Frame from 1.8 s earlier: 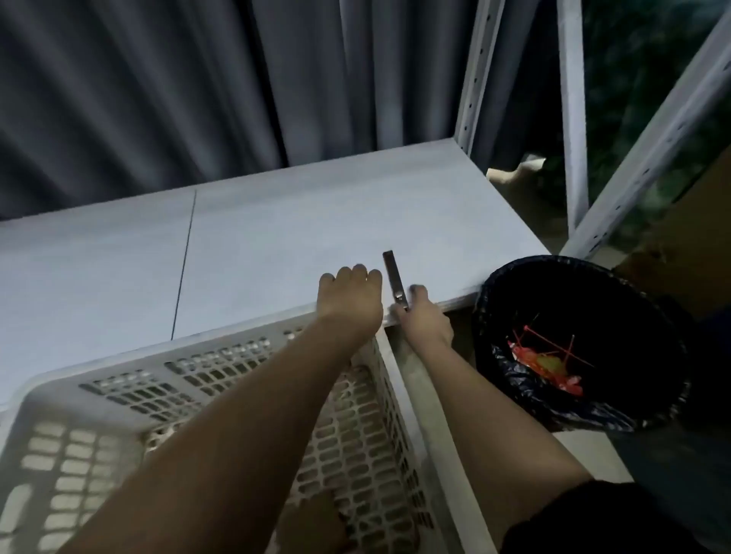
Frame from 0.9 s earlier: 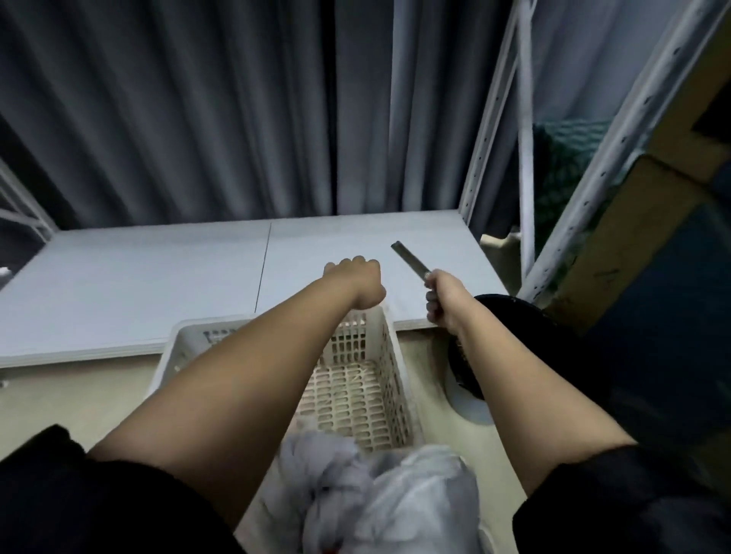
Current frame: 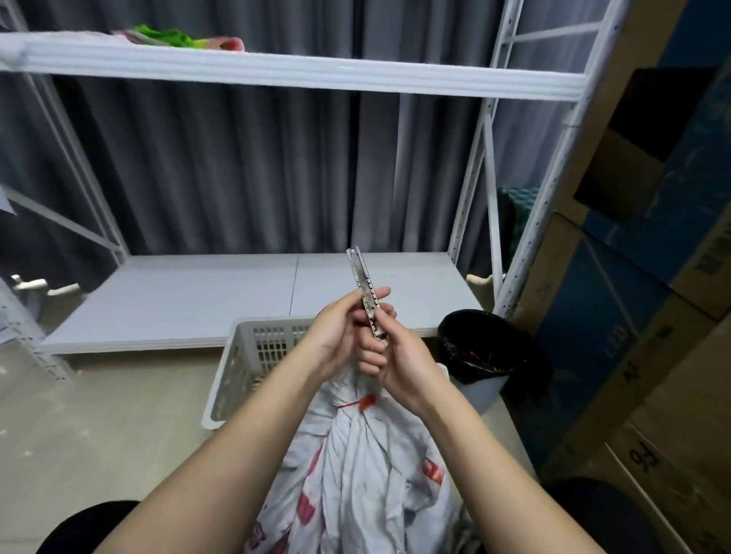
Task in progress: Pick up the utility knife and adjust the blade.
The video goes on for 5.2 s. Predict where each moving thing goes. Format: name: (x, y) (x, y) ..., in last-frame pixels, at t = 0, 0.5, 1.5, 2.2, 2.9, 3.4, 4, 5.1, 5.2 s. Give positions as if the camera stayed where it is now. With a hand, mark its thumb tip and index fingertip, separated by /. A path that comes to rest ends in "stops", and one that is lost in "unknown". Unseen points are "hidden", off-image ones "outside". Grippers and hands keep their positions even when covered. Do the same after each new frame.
metal utility knife: (368, 295) (344, 318) (360, 328) (356, 341) (359, 339) (360, 339) (369, 346) stops
left hand: (365, 291)/(390, 293) (341, 299)/(375, 302) (358, 310)/(379, 339) (346, 308)/(367, 320) (353, 308)/(367, 328) (358, 318)/(373, 338) (369, 336)/(398, 343) (361, 319)/(386, 328) (361, 321)/(386, 328)
right hand: (374, 306)/(356, 318) (351, 332)/(329, 335) (370, 341)/(354, 354) (364, 346)/(337, 354) (374, 346)/(349, 367) (371, 349)/(354, 380) (382, 343)/(364, 404) (372, 336)/(361, 368) (375, 335)/(362, 371)

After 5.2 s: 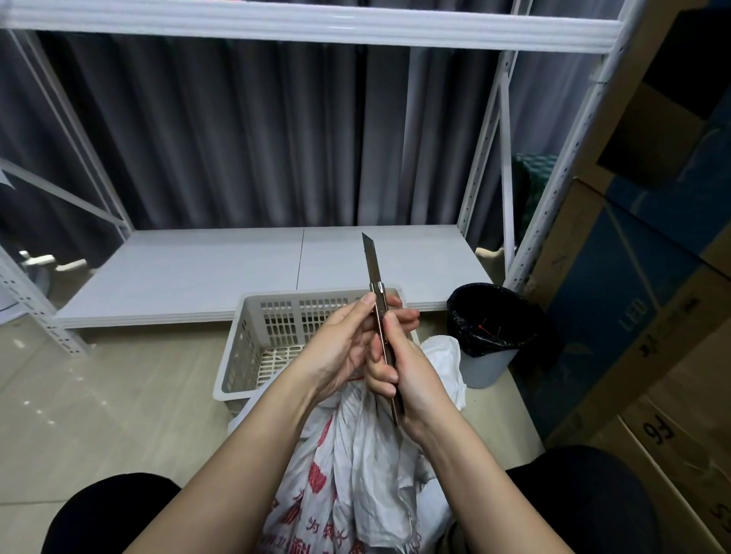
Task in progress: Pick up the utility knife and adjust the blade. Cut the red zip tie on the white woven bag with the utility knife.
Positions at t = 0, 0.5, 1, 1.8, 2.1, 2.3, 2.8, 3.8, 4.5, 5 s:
metal utility knife: (383, 323) (438, 323) (434, 352) (422, 352) (407, 377) (384, 382) (363, 392) (365, 400) (385, 414) (352, 458)
white woven bag with red print: (352, 474) (352, 474) (353, 474) (349, 464) (337, 474) (321, 476) (321, 500) (315, 479) (322, 478) (323, 482)
red zip tie: hidden (378, 375) (369, 381) (344, 375) (331, 386) (301, 387) (320, 390) (312, 406) stops
left hand: (373, 293)/(400, 301) (368, 323)/(371, 316) (402, 382)/(347, 362) (344, 366)/(349, 368) (332, 376)/(358, 376) (284, 370)/(263, 377) (337, 340)/(306, 358) (302, 354)/(301, 369) (301, 353)/(309, 376) (299, 351)/(301, 379)
right hand: (388, 308)/(375, 345) (419, 331)/(415, 335) (401, 388)/(424, 370) (378, 383)/(413, 368) (346, 408)/(387, 391) (329, 404)/(371, 388) (295, 439)/(350, 422) (328, 406)/(340, 423) (367, 429)/(353, 419) (339, 458)/(333, 473)

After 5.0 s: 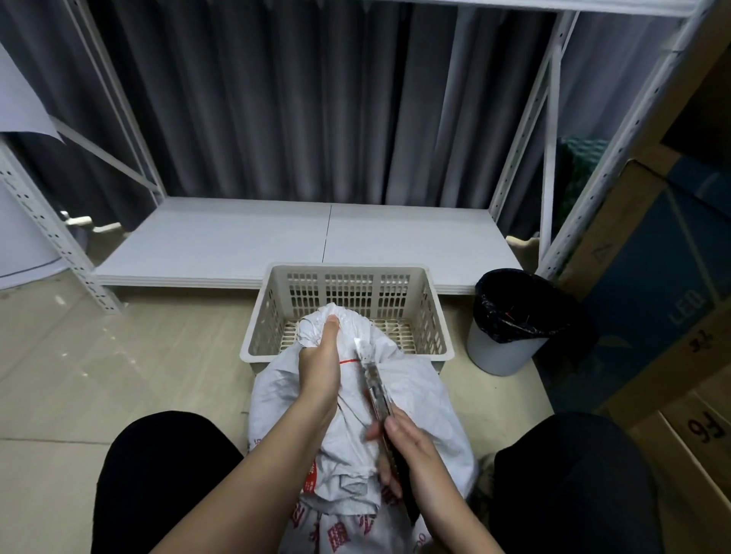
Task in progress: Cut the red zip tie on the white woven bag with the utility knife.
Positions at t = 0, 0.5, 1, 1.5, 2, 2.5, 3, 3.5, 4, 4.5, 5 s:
metal utility knife: (385, 420) (380, 434) (385, 434) (383, 433) (381, 429) (377, 418) (379, 408) (383, 392) (371, 391) (377, 396) (378, 396)
left hand: (332, 315)/(333, 341) (333, 317)/(331, 332) (336, 313)/(342, 330) (348, 309)/(354, 328) (347, 320)/(344, 327) (343, 318)/(347, 327) (344, 321)/(346, 335) (346, 322)/(357, 345) (347, 320)/(355, 336) (349, 311)/(360, 330) (353, 310)/(361, 332)
right hand: (374, 418)/(363, 434) (377, 429)/(357, 442) (386, 427)/(368, 449) (380, 423)/(364, 447) (375, 416)/(363, 442) (369, 417)/(362, 442) (367, 411)/(363, 424) (368, 383)/(382, 417) (367, 386)/(377, 417) (374, 388)/(383, 422) (376, 390)/(383, 426)

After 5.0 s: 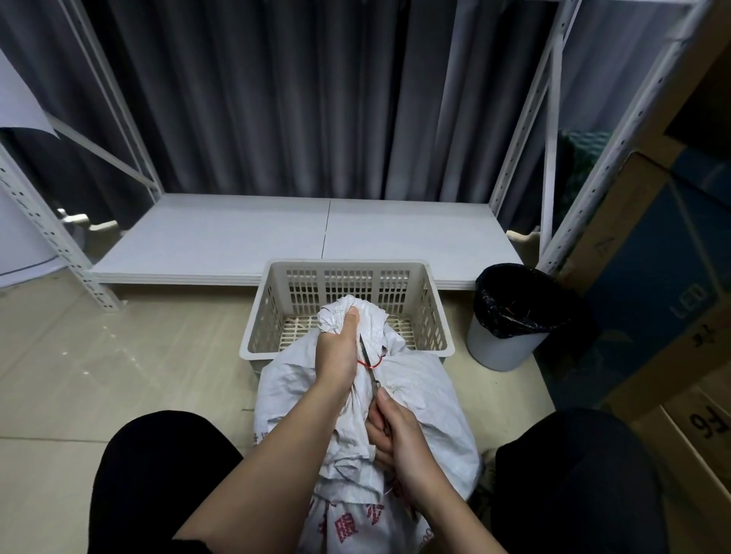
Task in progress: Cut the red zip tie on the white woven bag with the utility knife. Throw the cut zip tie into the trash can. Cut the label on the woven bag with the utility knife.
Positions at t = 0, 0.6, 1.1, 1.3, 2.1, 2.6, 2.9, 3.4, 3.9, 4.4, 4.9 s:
metal utility knife: (378, 394) (383, 376) (404, 378) (403, 375) (437, 354) (509, 296) (563, 281) (578, 285) (542, 300) (527, 296) (540, 190)
white woven bag with red print: (356, 443) (357, 443) (358, 428) (356, 425) (369, 416) (369, 416) (369, 416) (369, 416) (369, 416) (403, 402) (398, 353)
red zip tie: (370, 366) (370, 366) (343, 343) (340, 341) (450, 218) (504, 157) (536, 224) (539, 275) hidden hidden hidden
left hand: (352, 306)/(361, 329) (351, 308)/(351, 342) (325, 295)/(333, 323) (338, 295)/(344, 312) (289, 275)/(267, 299) (485, 167)/(466, 207) (521, 244)/(530, 243) (545, 267)/(516, 249) (536, 290)/(526, 292) (472, 368)/(476, 316) (473, 212)/(444, 136)
right hand: (376, 387)/(383, 424) (378, 370)/(388, 404) (399, 358)/(409, 394) (395, 353)/(408, 387) (426, 319)/(434, 354) (506, 282)/(507, 287) (563, 269)/(561, 265) (573, 273)/(583, 270) (528, 296)/(528, 293) (513, 293)/(510, 287) (497, 192)/(520, 197)

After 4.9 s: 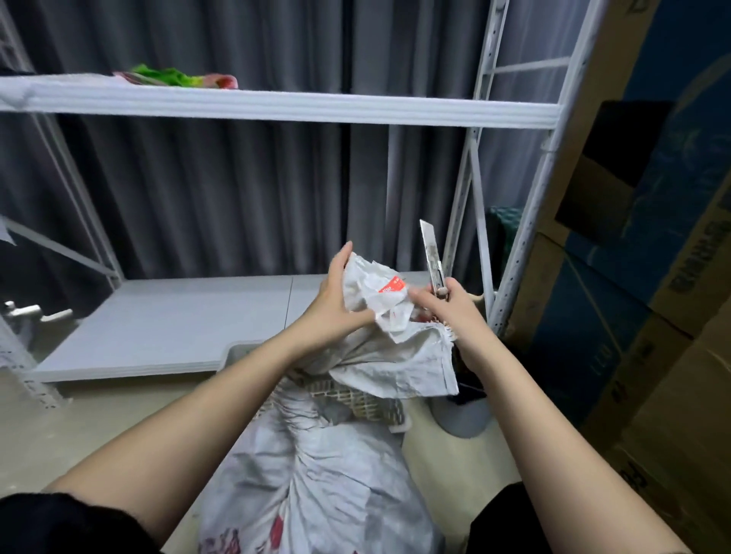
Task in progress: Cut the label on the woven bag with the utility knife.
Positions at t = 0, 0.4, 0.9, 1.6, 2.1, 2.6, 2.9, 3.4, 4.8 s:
metal utility knife: (440, 288) (394, 324) (389, 377) (395, 366) (378, 369) (368, 382) (367, 379) (370, 375) (389, 376)
white woven bag with red print: (331, 445) (320, 449) (315, 468) (308, 483) (309, 485) (311, 491) stops
left hand: (386, 311)/(362, 247) (364, 312)/(356, 297) (351, 353)/(322, 350) (339, 365)/(320, 356) (345, 340)/(341, 336) (338, 349)/(327, 343) (329, 347)/(319, 338) (335, 347)/(321, 338) (330, 343)/(321, 333)
right hand: (407, 291)/(426, 294) (369, 336)/(382, 323) (373, 358)/(368, 367) (392, 363)/(392, 367) (370, 371)/(377, 364) (357, 381)/(363, 382) (356, 378)/(360, 382) (360, 375)/(369, 372) (381, 376)/(388, 372)

